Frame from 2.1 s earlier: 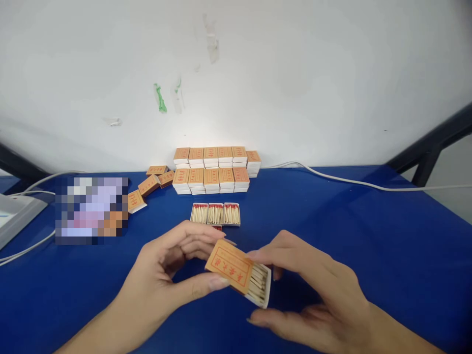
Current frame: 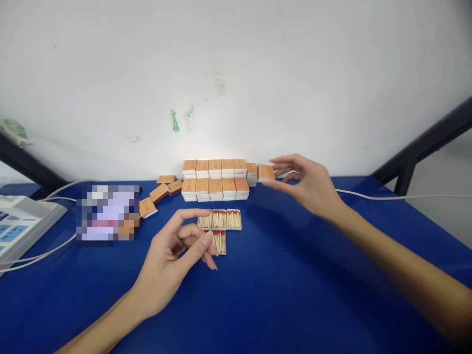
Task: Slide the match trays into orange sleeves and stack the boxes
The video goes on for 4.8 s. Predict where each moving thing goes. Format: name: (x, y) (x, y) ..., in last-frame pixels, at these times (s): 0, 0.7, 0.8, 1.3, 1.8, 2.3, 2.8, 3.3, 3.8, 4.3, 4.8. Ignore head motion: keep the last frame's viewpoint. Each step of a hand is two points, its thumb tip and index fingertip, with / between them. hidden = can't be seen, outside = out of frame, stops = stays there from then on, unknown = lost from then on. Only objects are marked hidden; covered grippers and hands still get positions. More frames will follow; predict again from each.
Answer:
orange matchbox sleeve: (266, 174) (253, 166) stops
orange matchbox sleeve: (147, 207) (147, 207) (147, 207) (147, 207) (147, 207) (148, 202) (235, 316) (224, 319) (219, 316) (229, 294) (226, 283)
white tray of matches: (234, 219) (234, 219) (234, 219) (234, 219) (234, 219) (234, 219) (234, 219) (238, 226) (252, 231) (253, 235) (252, 236)
left hand: (210, 231)/(209, 216) (210, 233)/(211, 224) (210, 234)/(211, 225) (205, 230)/(208, 222) (160, 206)/(145, 192) (157, 201)/(146, 190) (253, 340)/(252, 292) (247, 330)/(224, 305) (214, 331)/(235, 300) (227, 298)/(234, 282) (234, 293)/(235, 269)
right hand: (263, 183)/(270, 165) (251, 172)/(262, 165) (250, 172)/(261, 165) (250, 174)/(260, 157) (262, 218)/(262, 203) (265, 235)/(255, 225) (252, 239)/(241, 229) (249, 236)/(243, 236) (271, 238)/(263, 238) (251, 239)/(254, 228) (253, 244)/(251, 226)

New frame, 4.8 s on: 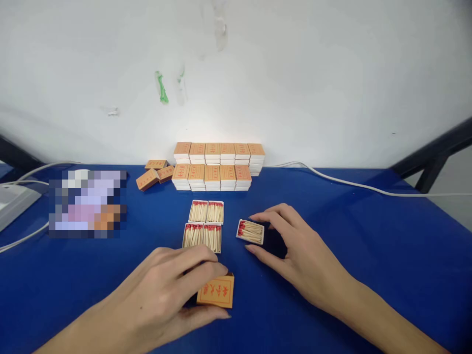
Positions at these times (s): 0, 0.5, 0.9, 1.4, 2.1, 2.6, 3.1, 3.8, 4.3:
orange matchbox sleeve: (216, 291) (212, 253) (213, 256) (216, 263) (226, 284) (235, 343) (232, 345) (273, 204) (258, 185)
white tray of matches: (251, 232) (253, 241) (247, 254) (249, 264) (253, 286) hidden hidden hidden hidden
left hand: (226, 303)/(229, 273) (216, 264)/(220, 238) (222, 269)/(223, 241) (220, 275)/(226, 246) (236, 314)/(236, 247) outside/(237, 245) outside/(243, 253) (228, 289)/(222, 221) (220, 270)/(217, 216)
right hand: (251, 241)/(250, 221) (259, 254)/(252, 232) (253, 267)/(247, 243) (259, 272)/(246, 252) (250, 317)/(245, 264) outside/(217, 316) outside/(213, 329) (265, 220)/(265, 191) (261, 191)/(255, 183)

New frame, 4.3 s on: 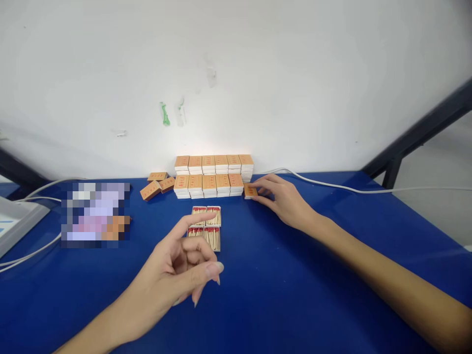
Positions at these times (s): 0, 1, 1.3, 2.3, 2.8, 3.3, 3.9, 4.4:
orange matchbox sleeve with a dark mark: (116, 227) hidden hidden (134, 223) (163, 231) (190, 234) (203, 247) (205, 252)
white tray of matches: (212, 239) (212, 239) (212, 239) (229, 250) (233, 248) (233, 244) (233, 250) (232, 259)
left hand: (221, 257)/(216, 218) (151, 208)/(125, 198) (143, 218)/(129, 222) (146, 214)/(135, 218) (173, 232)/(171, 207) (198, 244)/(197, 218) (206, 256)/(217, 231) (208, 263)/(217, 237)
right hand: (253, 195)/(247, 189) (253, 206)/(248, 187) (228, 244)/(217, 234) (248, 245)/(242, 253) (237, 255)/(236, 242) (232, 253)/(231, 239) (232, 259)/(231, 239) (233, 265)/(228, 247)

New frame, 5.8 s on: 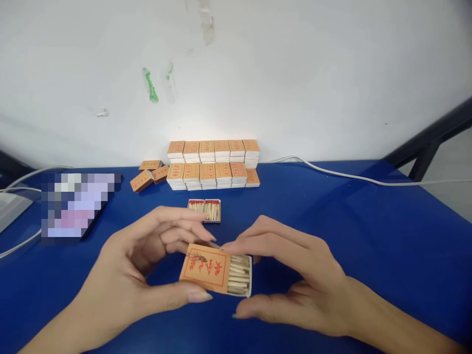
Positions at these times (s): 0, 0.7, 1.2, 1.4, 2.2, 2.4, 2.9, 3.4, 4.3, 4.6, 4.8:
orange matchbox sleeve with a dark mark: (206, 268) (224, 314) (226, 291) (226, 278) (254, 180) (255, 176) stops
orange matchbox sleeve: (142, 181) (142, 181) (142, 181) (142, 181) (142, 181) (142, 181) (142, 181) (142, 184) (227, 297) (223, 290) (223, 287)
white tray of matches: (212, 210) (212, 210) (212, 210) (212, 210) (212, 210) (212, 210) (212, 210) (212, 210) (222, 221) (234, 229) (233, 228)
left hand: (209, 290)/(207, 223) (227, 344)/(232, 239) (223, 303)/(228, 233) (221, 286)/(223, 229) (168, 243)/(168, 229) (150, 223)/(133, 203) (146, 191)/(117, 164) (146, 196)/(138, 178) (196, 296)/(234, 277) (194, 290)/(231, 272) (212, 293)/(227, 264)
right hand: (234, 331)/(228, 255) outside/(208, 276) (215, 332)/(212, 263) (217, 318)/(214, 243) (251, 189)/(256, 166) (250, 187)/(257, 166) (248, 184)/(257, 167) (251, 185)/(258, 168) (237, 225)/(233, 232) (251, 234)/(245, 237) (233, 236)/(237, 218)

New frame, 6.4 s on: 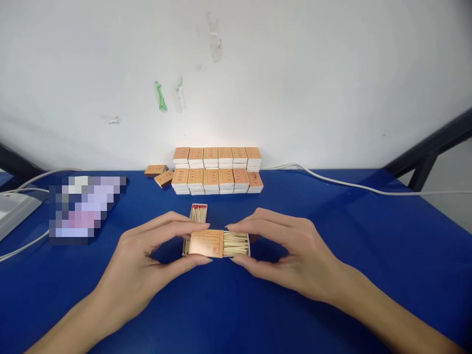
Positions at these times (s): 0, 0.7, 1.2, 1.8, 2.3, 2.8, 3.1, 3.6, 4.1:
orange matchbox sleeve: (206, 244) (211, 270) (223, 329) (222, 320) (272, 183) (257, 179) stops
white tray of matches: (236, 244) (240, 288) outside hidden hidden hidden hidden hidden hidden
orange matchbox sleeve: (164, 179) (164, 179) (164, 179) (164, 179) (164, 179) (164, 179) (164, 179) (168, 177) (161, 193)
left hand: (207, 254)/(210, 228) (213, 294)/(217, 225) outside/(236, 237) outside/(236, 237) (171, 198)/(172, 197) (176, 202)/(176, 200) (168, 198)/(165, 195) (170, 204)/(170, 178) (156, 195)/(159, 184)
right hand: (238, 256)/(229, 228) (224, 352)/(217, 253) outside/(205, 312) outside/(209, 306) (263, 192)/(266, 172) (266, 185)/(260, 178) (266, 184)/(259, 176) (249, 207)/(240, 199) (205, 288)/(185, 257)

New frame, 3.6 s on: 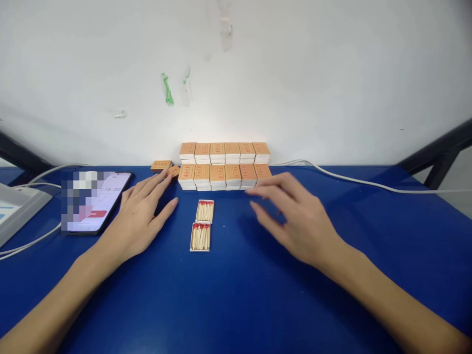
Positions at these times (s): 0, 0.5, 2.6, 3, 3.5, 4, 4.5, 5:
orange matchbox sleeve: (173, 172) (168, 188) (192, 254) (192, 244) (193, 246) (199, 247) (197, 249) (209, 256)
white tray of matches: (201, 237) (199, 235) (220, 242) (222, 244) (225, 247) (229, 254) (229, 250) (233, 254)
left hand: (176, 200)/(176, 174) (163, 191)/(165, 179) (193, 259)/(190, 247) (194, 254)/(196, 239) (194, 259)/(198, 238) (196, 257)/(204, 235) (196, 261)/(203, 234) (207, 271)/(213, 244)
right hand: (257, 203)/(248, 195) (213, 283)/(192, 252) (226, 252)/(223, 235) (228, 255)/(223, 240) (230, 260)/(225, 245) (234, 272)/(229, 252) (233, 268)/(228, 249) (225, 280)/(224, 245)

